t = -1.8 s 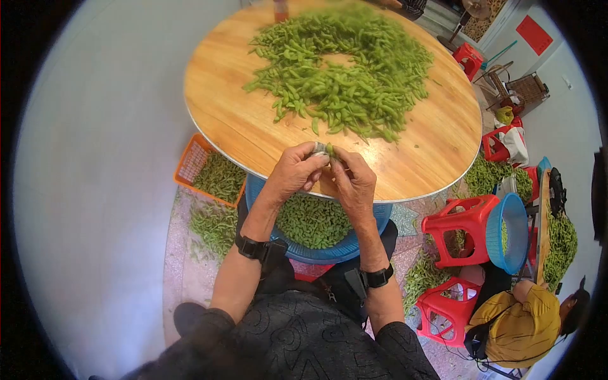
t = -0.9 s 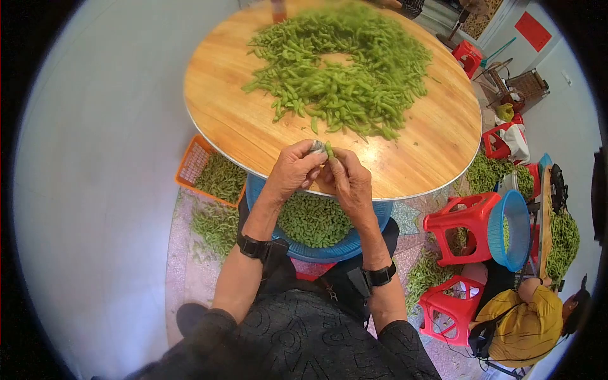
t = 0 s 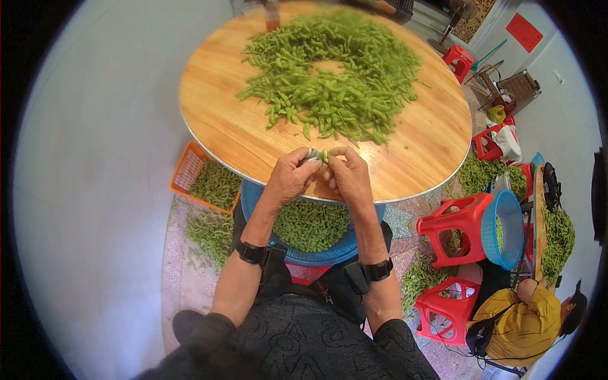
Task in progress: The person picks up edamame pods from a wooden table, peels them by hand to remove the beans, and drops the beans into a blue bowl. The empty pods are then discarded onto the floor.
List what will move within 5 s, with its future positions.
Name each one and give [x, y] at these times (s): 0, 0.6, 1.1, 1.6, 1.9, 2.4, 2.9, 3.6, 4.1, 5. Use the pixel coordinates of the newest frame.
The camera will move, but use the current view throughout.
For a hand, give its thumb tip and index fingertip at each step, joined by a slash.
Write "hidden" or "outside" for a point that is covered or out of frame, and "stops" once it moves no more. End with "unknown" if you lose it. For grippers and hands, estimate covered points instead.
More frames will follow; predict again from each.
green edamame pod: [324, 157] [321, 158] [322, 162] [219, 175] hidden hidden hidden hidden hidden hidden
green edamame pod: hidden hidden hidden hidden hidden hidden hidden hidden [346, 94] [323, 150]
left hand: [319, 162]/[319, 167] [316, 163]/[317, 168] [315, 167]/[316, 171] [216, 182]/[219, 182] [207, 190]/[208, 193] [239, 211]/[238, 206] [262, 232]/[258, 227] [260, 225]/[262, 220] [202, 207]/[204, 209] [314, 161]/[317, 164]
right hand: [328, 156]/[325, 158] [330, 157]/[324, 162] [330, 164]/[326, 163] [327, 203]/[320, 203] [328, 208]/[320, 202] [359, 173]/[354, 168] [358, 177]/[354, 174] [347, 116]/[349, 115] [340, 96]/[348, 97] [327, 165]/[327, 153]

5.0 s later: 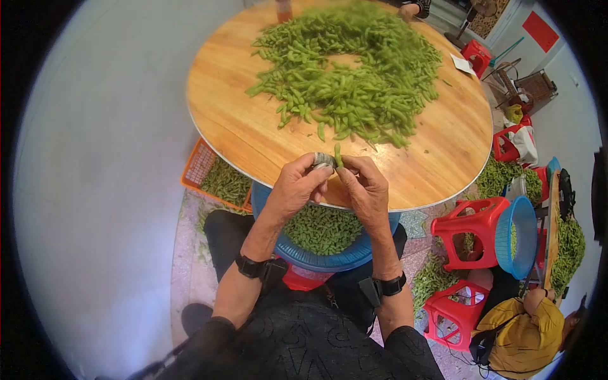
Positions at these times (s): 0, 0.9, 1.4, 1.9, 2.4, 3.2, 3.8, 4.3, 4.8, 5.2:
right hand: [342, 172]/[343, 159] [338, 174]/[339, 160] [338, 174]/[337, 165] [341, 171]/[336, 166] [340, 172]/[334, 169] [345, 171]/[337, 160] [341, 170]/[335, 166] [347, 173]/[347, 171] [351, 174]/[345, 173] [344, 175]/[340, 169]

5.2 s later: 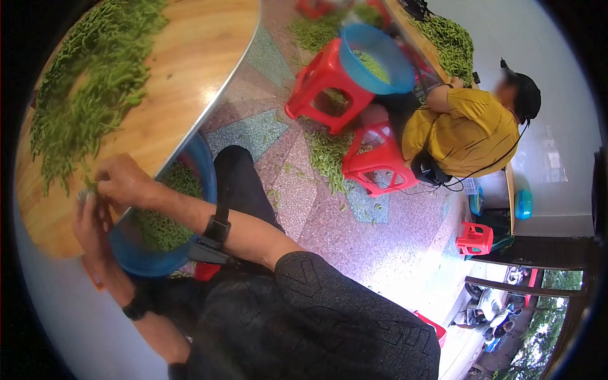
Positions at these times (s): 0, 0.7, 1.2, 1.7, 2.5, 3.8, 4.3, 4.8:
green edamame pod: [90, 182] [87, 185] [95, 190] [99, 189] [97, 191] [100, 200] [95, 202] [73, 256]
left hand: [91, 194]/[95, 193] [84, 194]/[87, 191] [93, 199]/[94, 195] [99, 199]/[101, 201] [99, 197]/[100, 203] [94, 203]/[98, 210] [93, 214]/[97, 219] [68, 257]/[71, 256]
right hand: [103, 186]/[102, 182] [115, 200]/[108, 208] [114, 200]/[108, 189] [89, 175]/[99, 182] [90, 182]/[99, 187] [101, 193]/[100, 188] [103, 182]/[103, 187] [127, 216]/[123, 207]

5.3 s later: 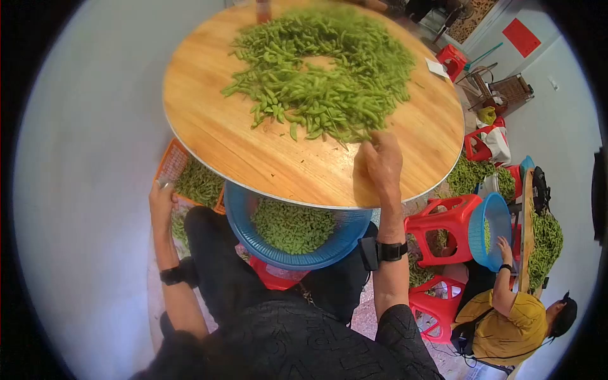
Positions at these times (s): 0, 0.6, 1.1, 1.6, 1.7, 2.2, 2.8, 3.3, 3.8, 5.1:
green edamame pod: hidden hidden [375, 117] [322, 148] [312, 154] [300, 160] [299, 159] [299, 160] [300, 159] [305, 156]
left hand: [171, 183]/[174, 183] [192, 166]/[195, 162] [237, 160]/[242, 157] [291, 162]/[295, 163] [296, 163]/[300, 165] [295, 164]/[296, 166] [295, 165]/[296, 170] [293, 165]/[297, 165] [294, 162]/[296, 164] [301, 162]/[301, 166]
right hand: [370, 143]/[372, 135] [365, 129]/[365, 123] [371, 118]/[375, 112] [329, 153]/[325, 146] [320, 161]/[314, 154] [305, 174]/[305, 158] [305, 174]/[305, 158] [304, 174]/[304, 157] [304, 171]/[300, 156] [311, 165]/[311, 153]

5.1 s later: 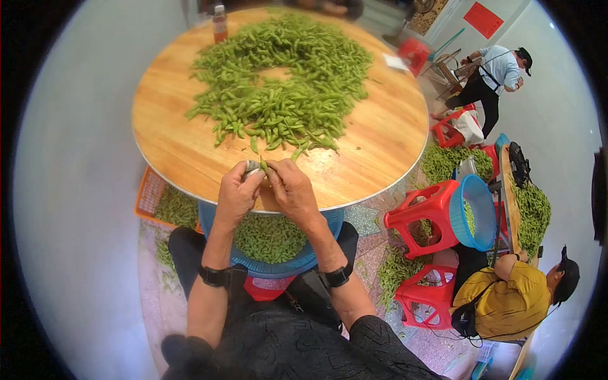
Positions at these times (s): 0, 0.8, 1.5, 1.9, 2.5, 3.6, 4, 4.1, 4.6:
left hand: [261, 172]/[262, 176] [262, 170]/[260, 178] [257, 169]/[257, 175] [259, 167]/[259, 174] [250, 161]/[253, 165] [256, 170]/[257, 173] [257, 172]/[259, 171] [257, 173]/[259, 172] [261, 177]/[261, 177]
right hand: [271, 173]/[269, 162] [273, 165]/[266, 166] [268, 161]/[263, 165] [266, 163]/[263, 165] [262, 172]/[259, 172] [267, 178]/[268, 166] [267, 177]/[265, 170] [269, 175]/[265, 172] [271, 169]/[268, 169]

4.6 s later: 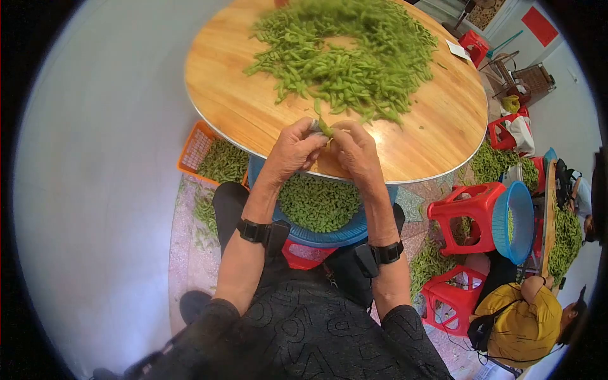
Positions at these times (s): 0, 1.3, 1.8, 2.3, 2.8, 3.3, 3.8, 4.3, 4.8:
green edamame pod: [324, 128] [324, 133] [324, 133] [322, 129] [324, 133] [325, 135] [279, 154] hidden hidden
left hand: [325, 137]/[324, 138] [325, 144]/[322, 144] [326, 141]/[325, 142] [318, 136]/[317, 138] [316, 138]/[322, 138] [317, 144]/[316, 140] [272, 164]/[272, 157] [203, 174]/[198, 171] [204, 163]/[204, 162]
right hand: [336, 131]/[332, 131] [338, 133]/[332, 135] [338, 131]/[333, 135] [348, 134]/[337, 135] [335, 141]/[325, 138] [348, 136]/[338, 134] [360, 144]/[347, 146] [317, 202]/[312, 189] [350, 130]/[362, 129]

